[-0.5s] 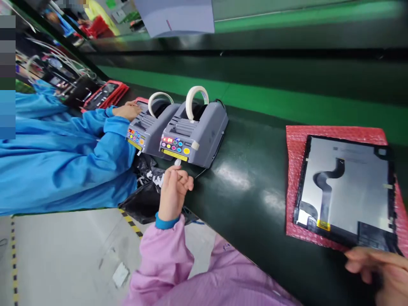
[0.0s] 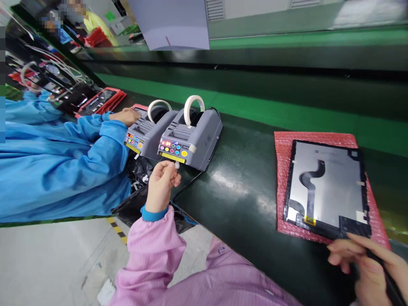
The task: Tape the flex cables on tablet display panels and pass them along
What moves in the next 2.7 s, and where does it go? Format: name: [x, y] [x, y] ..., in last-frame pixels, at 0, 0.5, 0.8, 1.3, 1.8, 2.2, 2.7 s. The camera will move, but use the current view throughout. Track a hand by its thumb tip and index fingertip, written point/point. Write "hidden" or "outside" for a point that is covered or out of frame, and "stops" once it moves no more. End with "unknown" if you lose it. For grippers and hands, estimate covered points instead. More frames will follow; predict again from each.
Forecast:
black tweezers: hidden hidden [368, 287] [393, 300] [406, 289] [387, 238] outside
short white tape piece: [177, 166] [212, 189] [296, 221] [315, 230] [330, 248] outside [316, 239]
left hand: [177, 163]/[173, 167] [212, 187]/[206, 194] [302, 225]/[287, 229] [322, 234]/[298, 238] [335, 258]/[321, 259] outside [310, 243]/[308, 248]

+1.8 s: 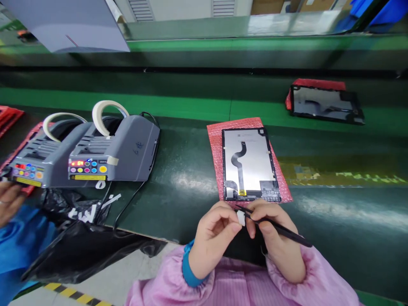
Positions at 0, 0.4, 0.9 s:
black tweezers: [277, 227] [273, 194] [285, 237]
short white tape piece: [241, 218] [260, 279] [232, 215]
left hand: [241, 225]/[239, 229] [252, 280]/[248, 281] [226, 220]/[229, 224]
right hand: [263, 225]/[253, 225] [293, 192]/[280, 211] [285, 246]/[253, 227]

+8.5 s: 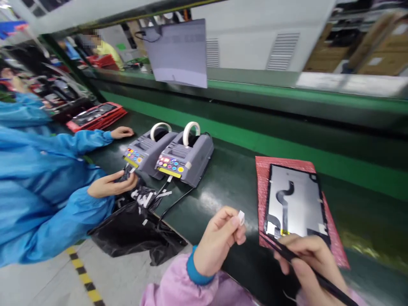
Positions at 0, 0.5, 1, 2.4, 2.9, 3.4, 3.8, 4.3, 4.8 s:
black tweezers: [307, 270] [325, 280] [342, 287] hidden [309, 284] [342, 278] [376, 272] outside [368, 255]
white tape strip: [241, 218] [270, 235] [287, 245] [304, 251] [299, 263] [288, 220] [299, 240] [293, 240] [312, 255]
left hand: [238, 217]/[234, 226] [270, 233]/[263, 243] [285, 252]/[280, 260] [303, 244]/[292, 250] [277, 242]/[289, 260] [295, 228]/[288, 238] [305, 249]/[312, 259] [289, 241]/[326, 278] [304, 263]/outside
right hand: [297, 261]/[291, 258] [311, 265]/[308, 268] [321, 269]/[319, 271] unknown

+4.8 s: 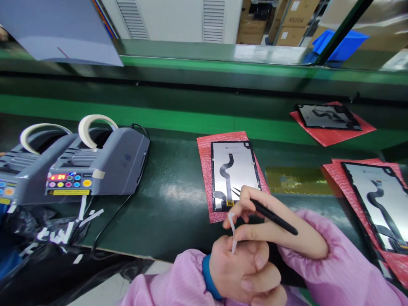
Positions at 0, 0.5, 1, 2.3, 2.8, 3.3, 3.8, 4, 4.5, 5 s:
black tweezers: [268, 213] [244, 171] [237, 170] [288, 102] [292, 117] [298, 135] [305, 157] [305, 132] [306, 135] [262, 184]
tablet display panel with flex cable: [328, 116] [328, 116] [328, 116] [284, 117] [271, 118] [258, 119] [244, 120] [242, 130] [270, 137] [232, 180]
pink bubble wrap sheet: [331, 127] [331, 127] [331, 127] [331, 127] [307, 132] [282, 137] [256, 142] [255, 162] [230, 185] [232, 182]
white tape strip: [233, 232] [223, 179] [221, 174] hidden hidden hidden hidden hidden hidden hidden
left hand: [230, 241]/[248, 276] [231, 223]/[239, 231] [217, 197]/[224, 197] [202, 182]/[210, 173] [201, 177]/[211, 168] [250, 173]/[251, 171] [256, 131]/[257, 133] [247, 146]/[248, 148] [218, 171]/[218, 168] [215, 162]/[219, 162]
right hand: [229, 238]/[256, 218] [220, 174]/[241, 171] [217, 168]/[233, 170] [277, 106]/[281, 100] unknown

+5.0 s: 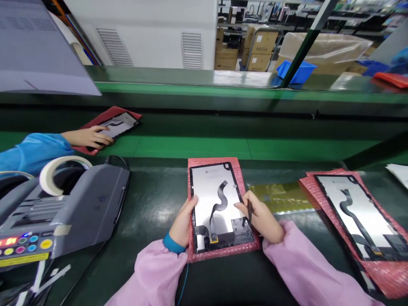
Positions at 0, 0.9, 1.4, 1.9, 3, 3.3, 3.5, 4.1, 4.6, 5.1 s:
black tweezers: [249, 211] [289, 208] [290, 207] [290, 207] [290, 204] [291, 203] [294, 207] [260, 244] [255, 244] [254, 243]
pink bubble wrap sheet: [221, 208] [223, 200] stops
left hand: [200, 193]/[205, 189] [221, 254]/[228, 213] [223, 257]/[230, 215] [224, 257]/[230, 215] [227, 256]/[229, 212] [227, 257]/[229, 212] [226, 256]/[227, 215] [216, 252]/[221, 245] [216, 254]/[220, 247] [215, 255]/[220, 248]
right hand: [238, 200]/[249, 206] [270, 199]/[276, 204] [271, 198]/[278, 205] [273, 198]/[279, 205] [270, 196]/[277, 203] [272, 195]/[279, 204] [276, 201]/[283, 210] [240, 237]/[246, 246] [234, 239]/[239, 248] [233, 238]/[239, 246]

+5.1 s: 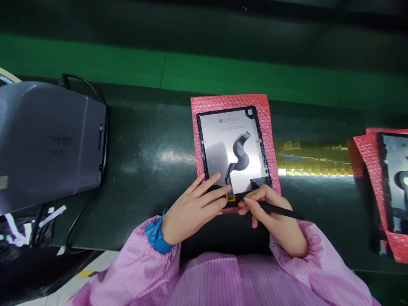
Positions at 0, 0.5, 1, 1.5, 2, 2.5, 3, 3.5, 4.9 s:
black tweezers: [271, 208] [274, 212] [271, 212] [274, 212] [272, 211] [282, 212] [297, 221] [286, 229] [318, 212]
white tape strip: hidden hidden hidden hidden hidden hidden outside outside [287, 201]
left hand: [218, 209]/[225, 204] [221, 210]/[225, 203] [221, 209]/[226, 202] [221, 209]/[227, 201] [218, 208]/[226, 205] [217, 207]/[229, 202] [174, 212]/[179, 195] [9, 227]/[24, 208] [211, 182]/[224, 163]
right hand: [245, 199]/[249, 207] [247, 201]/[253, 209] [245, 202]/[249, 209] [245, 203]/[251, 209] [244, 202]/[249, 208] [252, 198]/[257, 205] [280, 209]/[281, 212] [265, 218]/[256, 207] [275, 197]/[297, 200]

